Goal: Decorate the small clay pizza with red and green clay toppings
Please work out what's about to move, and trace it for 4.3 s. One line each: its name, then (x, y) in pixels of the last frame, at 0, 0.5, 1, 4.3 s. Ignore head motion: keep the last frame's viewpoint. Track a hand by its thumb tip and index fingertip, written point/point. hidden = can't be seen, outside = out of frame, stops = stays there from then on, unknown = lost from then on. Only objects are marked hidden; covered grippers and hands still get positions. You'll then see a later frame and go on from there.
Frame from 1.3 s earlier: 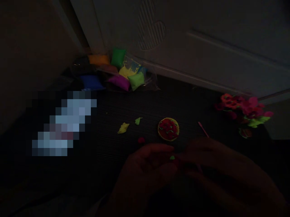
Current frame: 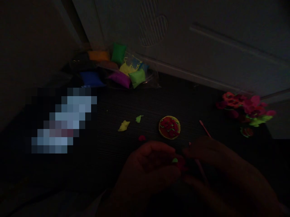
red clay topping with green tip: (178, 163) (185, 133) (170, 118) (168, 117)
left hand: (181, 172)/(173, 154) (170, 157)/(168, 147) (168, 159)/(171, 155) (172, 167)/(181, 158)
right hand: (188, 177)/(184, 159) (188, 140)/(184, 132) (173, 121)/(169, 117) (174, 117)/(169, 119)

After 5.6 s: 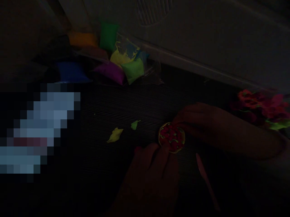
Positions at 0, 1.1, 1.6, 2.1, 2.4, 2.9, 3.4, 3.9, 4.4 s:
small red clay lump: (138, 149) (138, 149) (138, 149) (154, 180) (172, 214) outside outside (151, 204) (167, 214)
left hand: (174, 173)/(176, 156) (173, 172)/(176, 156) (174, 173)/(176, 156) (140, 155)/(146, 146) outside outside outside (158, 215)/(157, 201) outside/(171, 214)
right hand: (179, 128)/(173, 128) (188, 132)/(173, 129) (197, 131)/(181, 123) outside/(226, 214) unknown

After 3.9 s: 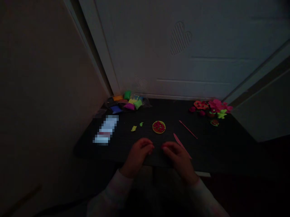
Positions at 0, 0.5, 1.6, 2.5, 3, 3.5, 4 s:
small red clay lump: (152, 148) (158, 149) hidden hidden (142, 133) stops
left hand: (154, 146)/(153, 144) (159, 149)/(159, 148) (146, 137)/(149, 133) (144, 135)/(147, 132) (139, 132)/(141, 130) (149, 140)/(152, 137) (162, 148)/(164, 144)
right hand: (162, 148)/(161, 147) (158, 151)/(158, 148) (165, 146)/(161, 143) (165, 146)/(163, 140) (166, 144)/(163, 142) (163, 147)/(167, 149) (163, 145)/(165, 150)

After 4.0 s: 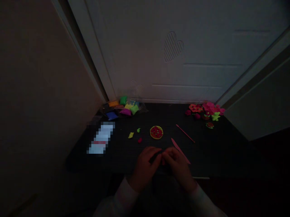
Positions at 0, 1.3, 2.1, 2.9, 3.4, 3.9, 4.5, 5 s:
tiny red clay piece: (162, 154) (158, 154) stops
left hand: (160, 156)/(163, 151) (156, 153)/(156, 154) (156, 153)/(154, 152) (155, 151)/(154, 145) (155, 151)/(154, 148) (155, 151)/(155, 147) (149, 146)/(151, 143) (156, 153)/(155, 152)
right hand: (162, 152)/(163, 157) (161, 155)/(155, 149) stops

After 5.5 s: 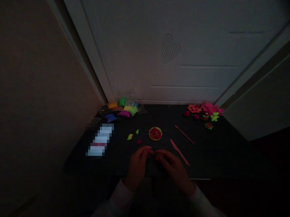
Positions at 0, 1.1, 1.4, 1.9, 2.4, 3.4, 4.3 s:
left hand: (148, 148)/(152, 148) (153, 153)/(149, 154) (154, 154)/(151, 152) (152, 154)/(153, 151) (152, 154)/(152, 155) (154, 155)/(150, 154) (146, 147)/(149, 158)

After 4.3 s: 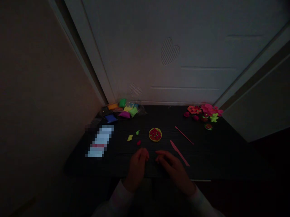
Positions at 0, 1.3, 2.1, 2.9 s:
tiny red clay piece: (147, 155) (151, 151) (152, 155) (155, 156)
left hand: (146, 148)/(148, 159) (148, 150)/(151, 147) (151, 151)/(149, 154) (154, 155)/(150, 156)

